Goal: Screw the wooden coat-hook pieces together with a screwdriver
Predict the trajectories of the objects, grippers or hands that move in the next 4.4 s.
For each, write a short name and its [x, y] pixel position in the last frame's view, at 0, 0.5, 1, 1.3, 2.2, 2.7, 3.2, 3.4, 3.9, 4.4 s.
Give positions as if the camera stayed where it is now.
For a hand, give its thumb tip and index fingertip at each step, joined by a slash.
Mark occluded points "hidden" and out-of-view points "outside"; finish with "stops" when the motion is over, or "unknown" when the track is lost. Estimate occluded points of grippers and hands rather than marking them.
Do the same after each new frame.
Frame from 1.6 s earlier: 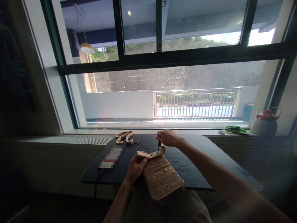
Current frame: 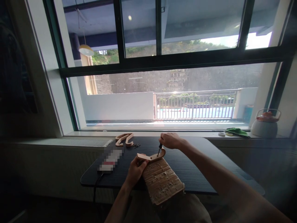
left hand: [147, 160]/[147, 157] [147, 160]/[146, 156] [148, 161]/[147, 156] [148, 161]/[147, 157] [148, 160]/[147, 157] [148, 160]/[147, 157] [148, 161]/[147, 156] [147, 161]/[147, 156] [148, 160]/[147, 156] [138, 151]/[133, 142]
right hand: [159, 139]/[162, 140] [155, 140]/[157, 139] [155, 140]/[156, 140] [156, 139]/[159, 139] [155, 141]/[155, 140] [155, 138]/[158, 138] [153, 141]/[154, 140] [153, 140]/[155, 138] [154, 141]/[154, 141] [153, 137]/[156, 141]

